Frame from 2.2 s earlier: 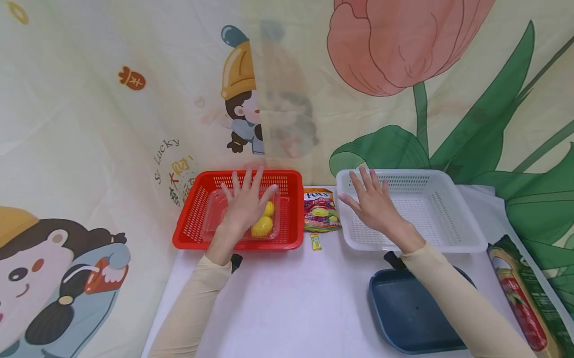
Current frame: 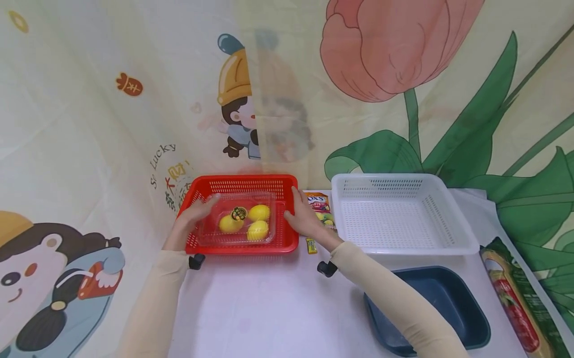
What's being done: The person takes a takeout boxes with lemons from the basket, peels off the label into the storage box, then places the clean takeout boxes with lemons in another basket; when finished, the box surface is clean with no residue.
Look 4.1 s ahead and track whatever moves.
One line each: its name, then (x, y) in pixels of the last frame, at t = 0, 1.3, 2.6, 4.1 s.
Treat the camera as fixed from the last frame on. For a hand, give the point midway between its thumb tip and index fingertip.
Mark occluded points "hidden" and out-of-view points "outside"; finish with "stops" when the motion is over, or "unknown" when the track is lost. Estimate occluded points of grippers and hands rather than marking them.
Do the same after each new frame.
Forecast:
clear plastic takeout box with lemons: (238, 218) (239, 217) (236, 208) (231, 291)
round black and gold label sticker: (239, 213) (240, 212) (237, 203) (229, 289)
left hand: (208, 199) (213, 204) (205, 191) (192, 261)

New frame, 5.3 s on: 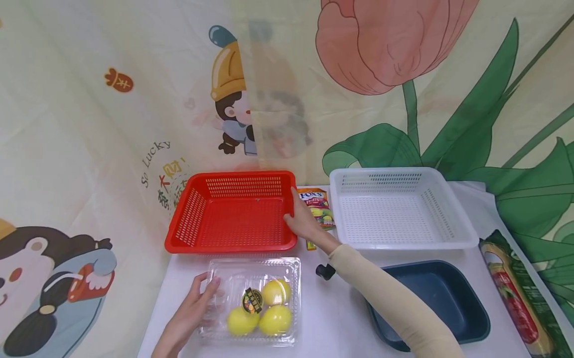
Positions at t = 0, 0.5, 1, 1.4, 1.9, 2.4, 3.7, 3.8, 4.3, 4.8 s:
round black and gold label sticker: (252, 300) (254, 297) (255, 295) (255, 295) hidden hidden (261, 301) (265, 298) (298, 268) (357, 257)
right hand: (286, 200) (286, 200) (280, 199) (230, 248) (238, 308) (243, 311) (259, 303) (263, 301) (297, 271) (359, 257)

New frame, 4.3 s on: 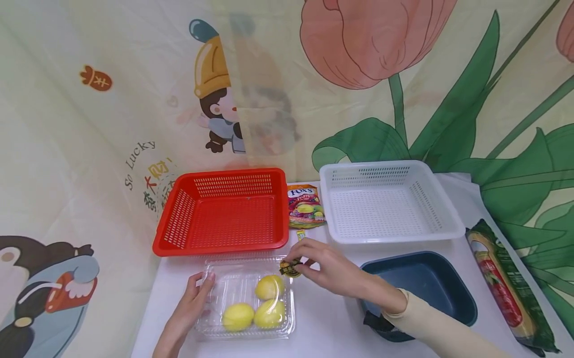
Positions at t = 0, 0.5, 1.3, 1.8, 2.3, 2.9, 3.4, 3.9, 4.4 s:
round black and gold label sticker: (290, 266) (348, 252) (401, 280) (402, 284) stops
right hand: (289, 270) (350, 253) (403, 276) (404, 283) (401, 288) (399, 287) (400, 287) (401, 287) (397, 271)

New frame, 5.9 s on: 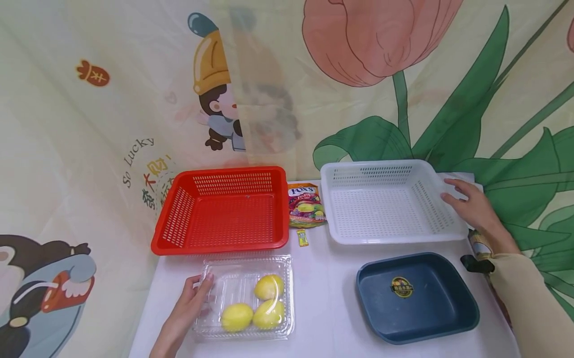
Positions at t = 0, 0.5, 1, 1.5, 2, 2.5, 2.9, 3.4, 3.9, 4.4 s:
clear plastic takeout box with lemons: (245, 297) (245, 298) (247, 299) (248, 300) (250, 304) (260, 303) (281, 276) (321, 235) (357, 203) (366, 188)
left hand: (209, 277) (208, 277) (210, 278) (208, 274) (210, 274) (217, 263) (235, 233) (272, 196) (305, 172) (316, 163)

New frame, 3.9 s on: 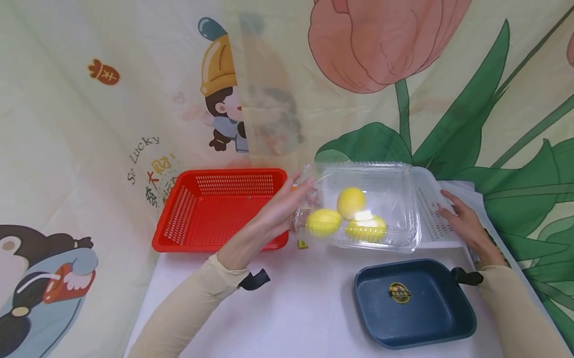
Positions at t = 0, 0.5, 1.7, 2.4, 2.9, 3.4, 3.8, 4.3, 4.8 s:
clear plastic takeout box with lemons: (357, 206) (366, 191) (396, 179) (399, 182) (390, 186) (393, 189) (395, 193) (391, 197) (391, 198)
left hand: (307, 174) (317, 165) (351, 158) (357, 165) (352, 170) (356, 172) (358, 176) (354, 181) (353, 185)

